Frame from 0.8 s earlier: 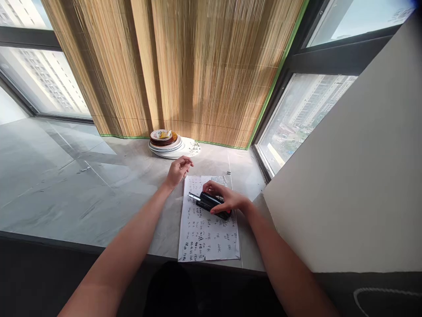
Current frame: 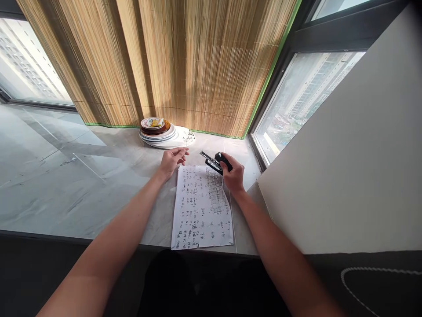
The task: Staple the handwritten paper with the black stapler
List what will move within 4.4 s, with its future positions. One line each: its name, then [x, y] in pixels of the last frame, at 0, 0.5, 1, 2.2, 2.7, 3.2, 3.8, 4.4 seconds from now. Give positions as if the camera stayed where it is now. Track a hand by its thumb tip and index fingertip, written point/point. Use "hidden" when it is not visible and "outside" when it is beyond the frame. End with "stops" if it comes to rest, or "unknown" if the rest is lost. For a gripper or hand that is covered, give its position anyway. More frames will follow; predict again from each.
black stapler: [217, 163] [210, 166] [208, 166] [213, 171] [198, 179] [218, 183] stops
handwritten paper: [202, 208] [202, 208] [202, 208] [202, 208] [202, 208] [222, 209] [176, 212] [202, 210]
left hand: [186, 151]/[189, 150] [201, 162]/[202, 159] [205, 169]/[205, 163] [204, 173]/[203, 163] [181, 147]/[183, 151] [155, 138]/[157, 154] [139, 141]/[143, 158] [193, 164]/[178, 170]
right hand: [221, 162]/[219, 153] [214, 166]/[208, 158] [213, 167]/[206, 158] [214, 169]/[208, 162] [197, 178]/[192, 170] [225, 163]/[221, 161] [181, 168]/[175, 159] [215, 163]/[211, 157]

